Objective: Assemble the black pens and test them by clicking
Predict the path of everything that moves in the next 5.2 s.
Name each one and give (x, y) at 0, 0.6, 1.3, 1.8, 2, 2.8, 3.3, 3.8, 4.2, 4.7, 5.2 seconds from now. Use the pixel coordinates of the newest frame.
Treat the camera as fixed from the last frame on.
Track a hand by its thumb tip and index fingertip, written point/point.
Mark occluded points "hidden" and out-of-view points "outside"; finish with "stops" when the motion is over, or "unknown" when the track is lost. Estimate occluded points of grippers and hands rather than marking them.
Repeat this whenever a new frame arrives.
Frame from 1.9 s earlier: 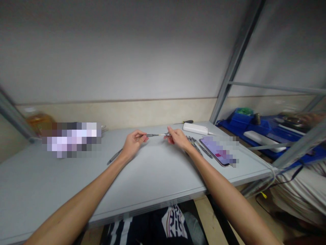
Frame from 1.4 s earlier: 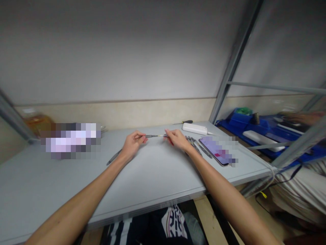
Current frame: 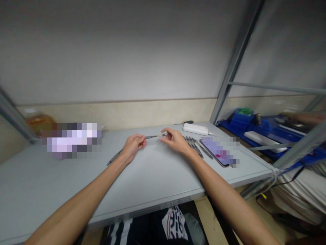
black click pen: (155, 137) (156, 139) (157, 144) (157, 144) (154, 139) (177, 142) (177, 142) (177, 142) (177, 141) (174, 144) (177, 141)
left hand: (148, 136)/(145, 138) (149, 138)/(146, 138) (156, 142)/(154, 145) (155, 144)/(155, 146) (150, 138)/(148, 139) (153, 145)/(153, 147) stops
right hand: (161, 138)/(161, 135) (162, 137)/(165, 144) (158, 144)/(162, 145) (158, 145)/(161, 148) (157, 142)/(158, 141) (180, 122)/(182, 131) (181, 123)/(183, 131) (185, 122)/(186, 130) (183, 121)/(182, 128) (170, 137)/(167, 131) (176, 138)/(176, 133)

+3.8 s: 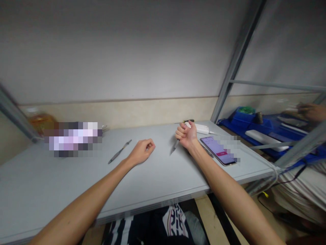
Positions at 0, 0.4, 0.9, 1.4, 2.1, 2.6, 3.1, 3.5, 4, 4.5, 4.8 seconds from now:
black click pen: (120, 152) (120, 152) (120, 152) (120, 152) (117, 154) (141, 149) (150, 147) (153, 142) (156, 144) (155, 149) (155, 148)
left hand: (154, 146)/(154, 149) (154, 146)/(155, 150) (154, 147)/(155, 150) (152, 146)/(153, 148) (133, 145)/(136, 140) (149, 146)/(155, 142) (156, 148)/(157, 145) (151, 143)/(152, 143) (156, 148)/(157, 147) (150, 146)/(151, 149) (148, 148)/(150, 149)
right hand: (186, 120)/(187, 128) (184, 119)/(183, 127) (171, 136)/(168, 130) (177, 137)/(176, 132) (169, 139)/(169, 135) (161, 144)/(160, 140) (158, 148)/(158, 147) (158, 143)/(159, 141) (159, 144)/(160, 144) (156, 149)/(159, 151) (158, 148)/(161, 149)

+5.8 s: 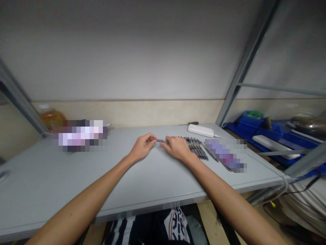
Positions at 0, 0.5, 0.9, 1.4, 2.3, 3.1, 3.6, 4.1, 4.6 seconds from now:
black click pen: (160, 141) (160, 140) (159, 136) (158, 136) (157, 135) (151, 132) (154, 132) (158, 135) (159, 136)
left hand: (157, 140)/(157, 139) (154, 137)/(153, 139) (151, 135)/(150, 136) (150, 134)/(149, 136) (150, 134)/(149, 135) (145, 131)/(145, 132) (146, 131)/(145, 132) (150, 134)/(149, 136) (152, 136)/(150, 137)
right hand: (162, 142)/(166, 142) (162, 143)/(163, 139) (164, 140)/(165, 136) (166, 135)/(166, 140) (167, 136)/(166, 137) (175, 130)/(174, 128) (174, 131)/(173, 129) (169, 134)/(168, 133) (168, 133)/(169, 141)

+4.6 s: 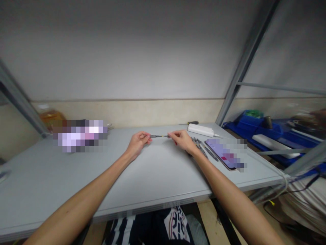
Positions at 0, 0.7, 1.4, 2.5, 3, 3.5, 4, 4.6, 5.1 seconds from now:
black click pen: (159, 136) (158, 135) (158, 134) (158, 135) (161, 137) (162, 136) (183, 139) stops
left hand: (152, 136)/(150, 136) (150, 134)/(148, 135) (150, 133)/(148, 135) (150, 134)/(148, 136) (152, 137)/(152, 139) (154, 139)/(155, 141) (157, 143)/(158, 140) (157, 144)/(157, 148) (154, 143)/(153, 148)
right hand: (167, 133)/(168, 140) (170, 130)/(171, 141) (167, 135)/(167, 132) (166, 138)/(165, 134) (170, 136)/(171, 140) (171, 131)/(171, 137) (189, 121)/(189, 128) (188, 121)/(190, 132) (187, 123)/(190, 132)

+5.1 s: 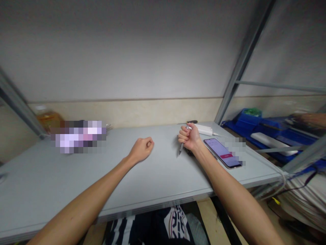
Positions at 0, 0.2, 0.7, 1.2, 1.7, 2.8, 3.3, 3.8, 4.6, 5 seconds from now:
black click pen: (183, 140) (183, 139) (184, 139) (184, 139) (181, 137) (181, 148) hidden hidden hidden hidden
bunch of black pens: (190, 152) (190, 152) (190, 152) (190, 152) (190, 152) (189, 147) (188, 146) (188, 147) stops
right hand: (186, 122)/(189, 131) (187, 120)/(188, 131) (187, 122)/(189, 130) (188, 121)/(189, 129) (181, 125)/(179, 126) (175, 144)/(185, 134) (178, 142)/(186, 135) (176, 142)/(186, 135) (181, 142)/(183, 135) (184, 144)/(183, 133)

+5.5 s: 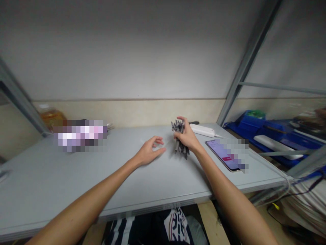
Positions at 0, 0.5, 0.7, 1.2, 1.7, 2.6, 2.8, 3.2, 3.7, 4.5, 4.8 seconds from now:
bunch of black pens: (180, 138) (162, 134) (162, 136) (161, 137) (161, 138) (160, 143) (157, 141) (140, 144) (128, 148) stops
left hand: (165, 149)/(164, 140) (170, 152)/(170, 145) (168, 150)/(169, 140) (169, 150)/(168, 137) (169, 149)/(166, 132) (163, 149)/(163, 141) (158, 148)/(158, 141) (142, 149)/(139, 146) (134, 151)/(129, 147) (140, 150)/(131, 142) (137, 149)/(132, 139)
right hand: (175, 135)/(177, 119) (155, 136)/(158, 117) (153, 135)/(159, 117) (153, 140)/(157, 121) (152, 140)/(157, 122) (157, 132)/(159, 131) (154, 133)/(155, 133) (147, 144)/(152, 132) (147, 148)/(150, 136) (146, 155)/(137, 149) (147, 153)/(144, 149)

